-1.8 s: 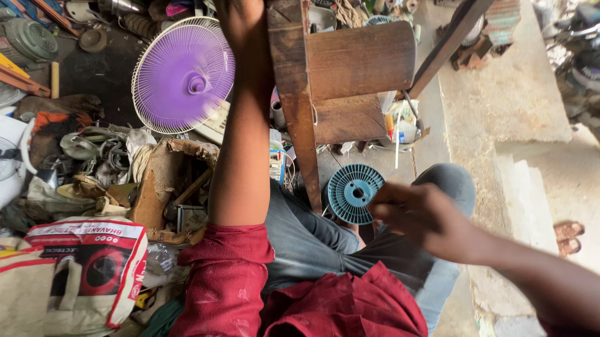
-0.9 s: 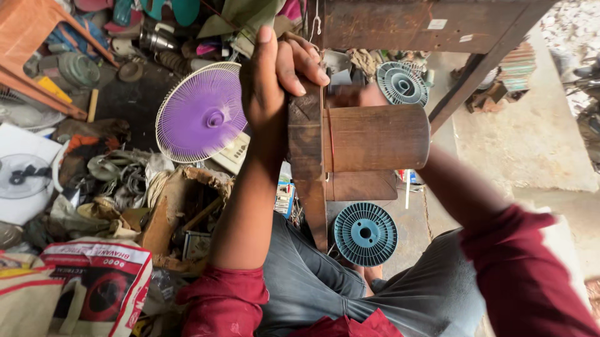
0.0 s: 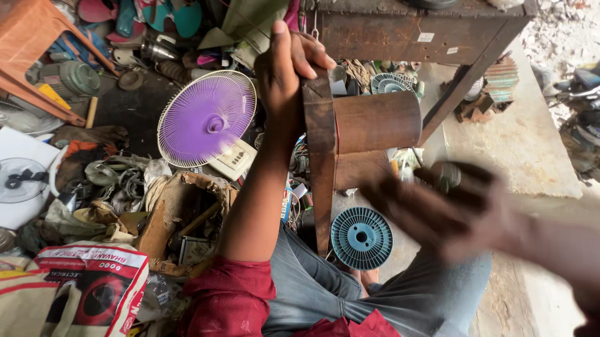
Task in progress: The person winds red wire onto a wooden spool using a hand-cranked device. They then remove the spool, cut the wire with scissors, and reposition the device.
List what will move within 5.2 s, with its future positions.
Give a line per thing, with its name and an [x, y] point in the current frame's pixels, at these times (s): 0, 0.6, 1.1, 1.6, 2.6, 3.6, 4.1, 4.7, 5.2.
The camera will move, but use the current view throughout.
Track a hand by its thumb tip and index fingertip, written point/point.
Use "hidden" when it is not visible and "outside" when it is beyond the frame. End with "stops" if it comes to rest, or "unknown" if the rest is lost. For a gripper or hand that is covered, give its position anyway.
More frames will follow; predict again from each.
wooden coil-winding jig: [336, 145] [326, 150] [336, 143] [334, 157] [342, 161] [341, 170] [315, 147] [342, 161] [315, 158]
red winding wire: [337, 129] [326, 136] [336, 126] [335, 147] [343, 152] [343, 159] [312, 139] [342, 150] [316, 145]
left hand: [273, 26]/[305, 71] [260, 37]/[291, 79] [273, 26]/[302, 68] [274, 42]/[300, 89] [289, 41]/[311, 92] [284, 54]/[305, 104] [253, 33]/[277, 67] [282, 44]/[306, 94] [247, 42]/[269, 87]
right hand: [384, 190]/[361, 180] [335, 159]/[326, 153] [391, 240]/[383, 236] [331, 114]/[327, 109] [368, 66]/[351, 56] [364, 58]/[350, 44] [340, 260]/[332, 255] [359, 61]/[340, 50] [329, 159]/[325, 151]

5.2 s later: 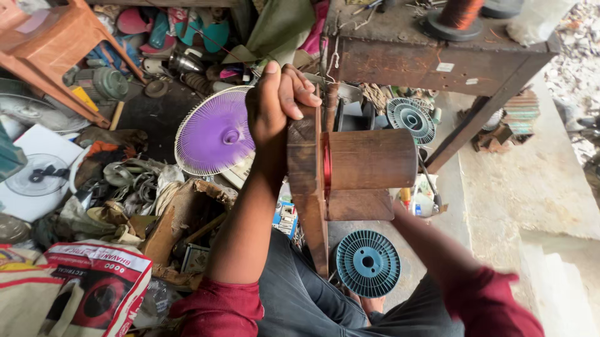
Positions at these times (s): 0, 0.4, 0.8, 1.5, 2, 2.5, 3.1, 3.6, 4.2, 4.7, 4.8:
wooden coil-winding jig: [325, 178] [327, 160] [333, 163] [353, 185] [332, 166] [343, 188] [331, 172] [347, 197] [328, 176] [335, 207] [332, 200]
red winding wire: [327, 164] [329, 145] [337, 148] [359, 172] [337, 152] [348, 177] [337, 159] [352, 188] [331, 162] [340, 194] [338, 188]
left hand: [269, 63]/[286, 105] [274, 45]/[297, 77] [288, 49]/[313, 77] [312, 68]/[326, 117] [281, 47]/[306, 90] [298, 69]/[314, 119] [281, 51]/[303, 92] [306, 81]/[317, 133] [281, 57]/[294, 101] [287, 91]/[299, 143] [283, 88]/[297, 135]
right hand: [340, 178]/[336, 170] [330, 225]/[331, 222] [339, 274]/[340, 281] [369, 93]/[358, 93] [350, 270]/[340, 263] [382, 77]/[366, 68] [349, 285]/[339, 282] [370, 89]/[387, 82] [347, 313]/[345, 309] [364, 115]/[352, 113] [353, 168]/[343, 165]

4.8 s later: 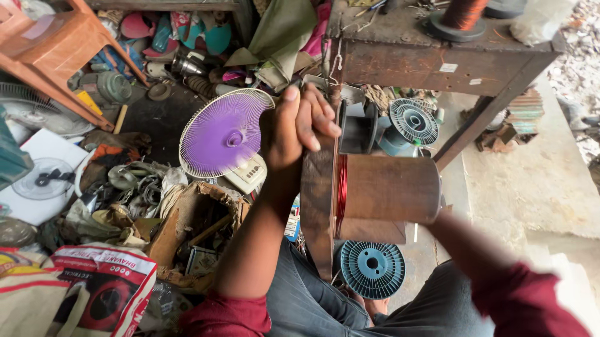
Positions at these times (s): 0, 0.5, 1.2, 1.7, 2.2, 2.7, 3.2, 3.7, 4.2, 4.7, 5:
wooden coil-winding jig: [337, 201] [347, 173] [335, 175] [350, 193] [340, 186] [359, 185] [348, 198] [354, 188] [344, 207] [357, 181] [360, 205]
red winding wire: [341, 189] [351, 159] [343, 161] [356, 178] [348, 171] [365, 169] [357, 184] [359, 173] [350, 193] [363, 165] [367, 190]
left hand: [287, 91]/[302, 137] [300, 56]/[322, 96] [289, 55]/[311, 97] [306, 73]/[323, 125] [291, 70]/[314, 115] [315, 70]/[333, 118] [298, 83]/[317, 135] [307, 71]/[327, 120] [292, 96]/[312, 145] [311, 62]/[329, 111] [315, 90]/[335, 142]
right hand: [357, 170]/[347, 166] [390, 253]/[374, 253] [350, 252]/[336, 244] [401, 138]/[395, 125] [354, 237]/[343, 227] [389, 183]/[374, 175] [362, 212]/[356, 204] [411, 220]/[390, 212] [365, 189]/[356, 180] [407, 275]/[395, 268] [387, 103]/[374, 98]

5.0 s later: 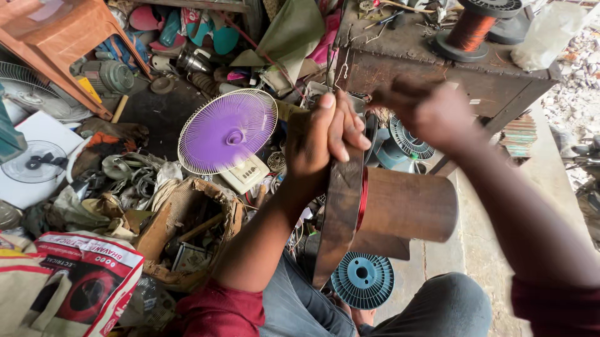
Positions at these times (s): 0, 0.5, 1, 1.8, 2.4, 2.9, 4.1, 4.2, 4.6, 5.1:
wooden coil-winding jig: [356, 212] [337, 181] [345, 212] [348, 194] [340, 204] [343, 186] [342, 187] [349, 195] [351, 234] [336, 188]
red winding wire: [363, 198] [342, 168] [350, 200] [355, 179] [346, 193] [348, 168] [351, 172] [355, 178] [360, 220] [340, 172]
left hand: [321, 95]/[336, 147] [295, 63]/[314, 109] [307, 96]/[318, 148] [311, 76]/[327, 124] [296, 89]/[310, 141] [316, 76]/[323, 112] [306, 68]/[321, 113] [311, 79]/[327, 127] [309, 127]/[323, 183] [294, 69]/[311, 115]
right hand: [389, 115]/[376, 109] [349, 310]/[347, 306] [379, 111]/[367, 108] [392, 246]/[378, 226] [367, 156]/[357, 156] [397, 183]/[377, 178] [346, 321]/[351, 319] [380, 315]/[373, 304] [399, 91]/[400, 86] [351, 306]/[347, 300]

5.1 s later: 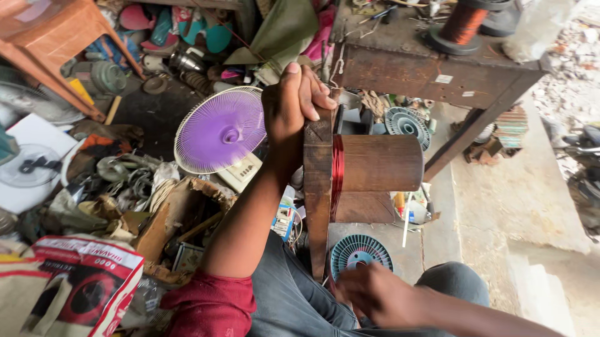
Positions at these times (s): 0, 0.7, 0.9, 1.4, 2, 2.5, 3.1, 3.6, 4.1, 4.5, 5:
wooden coil-winding jig: [334, 183] [345, 222] [336, 206] [355, 196] [339, 182] [359, 205] [338, 185] [361, 203] [340, 207] [347, 189] [351, 218]
red winding wire: [337, 168] [350, 206] [344, 192] [362, 182] [344, 170] [365, 190] [341, 174] [367, 190] [345, 197] [351, 174] [355, 207]
left hand: [289, 65]/[307, 112] [299, 112]/[314, 169] [293, 90]/[308, 142] [317, 76]/[331, 129] [293, 66]/[315, 111] [316, 94]/[334, 144] [291, 72]/[311, 122] [324, 89]/[338, 141] [298, 97]/[313, 148] [302, 74]/[321, 122] [303, 111]/[318, 162]
right hand: [351, 299]/[347, 293] [370, 146]/[358, 140] [348, 233]/[341, 227] [424, 190]/[406, 182] [341, 276]/[334, 271] [401, 147]/[375, 138] [335, 249]/[334, 246] [406, 214]/[379, 204] [351, 216]/[347, 212] [370, 318]/[367, 311] [370, 170]/[356, 158]

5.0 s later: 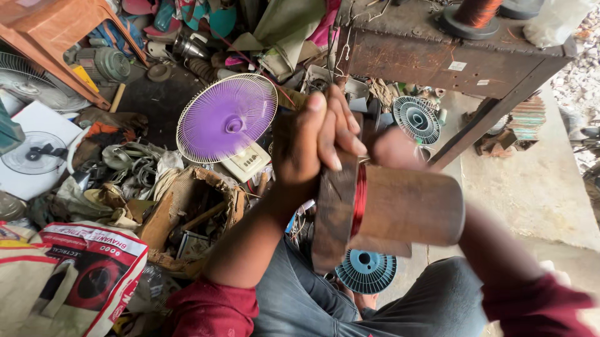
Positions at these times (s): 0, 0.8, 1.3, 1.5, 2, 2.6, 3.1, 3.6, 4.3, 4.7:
wooden coil-winding jig: [354, 212] [355, 195] [339, 184] [339, 174] [339, 198] [326, 185] [305, 172] [310, 173] [293, 175] [237, 192]
red winding wire: [359, 199] [361, 185] [344, 174] [342, 161] [344, 189] [325, 164] [304, 156] [311, 156] [285, 156] [219, 177]
left hand: [306, 98]/[321, 152] [309, 77]/[324, 131] [294, 64]/[312, 117] [295, 49]/[313, 100] [295, 75]/[307, 131] [291, 52]/[306, 78] [259, 113]/[282, 116] [277, 184]/[277, 169] [294, 184]/[282, 184] [242, 223]/[224, 221]
right hand: [376, 161]/[362, 149] [398, 142]/[376, 128] [348, 230]/[341, 224] [350, 292]/[342, 286] [379, 130]/[356, 134] [378, 146]/[359, 142] [353, 142]/[335, 139] [372, 147]/[353, 139] [337, 162]/[327, 162] [298, 172]/[300, 173]

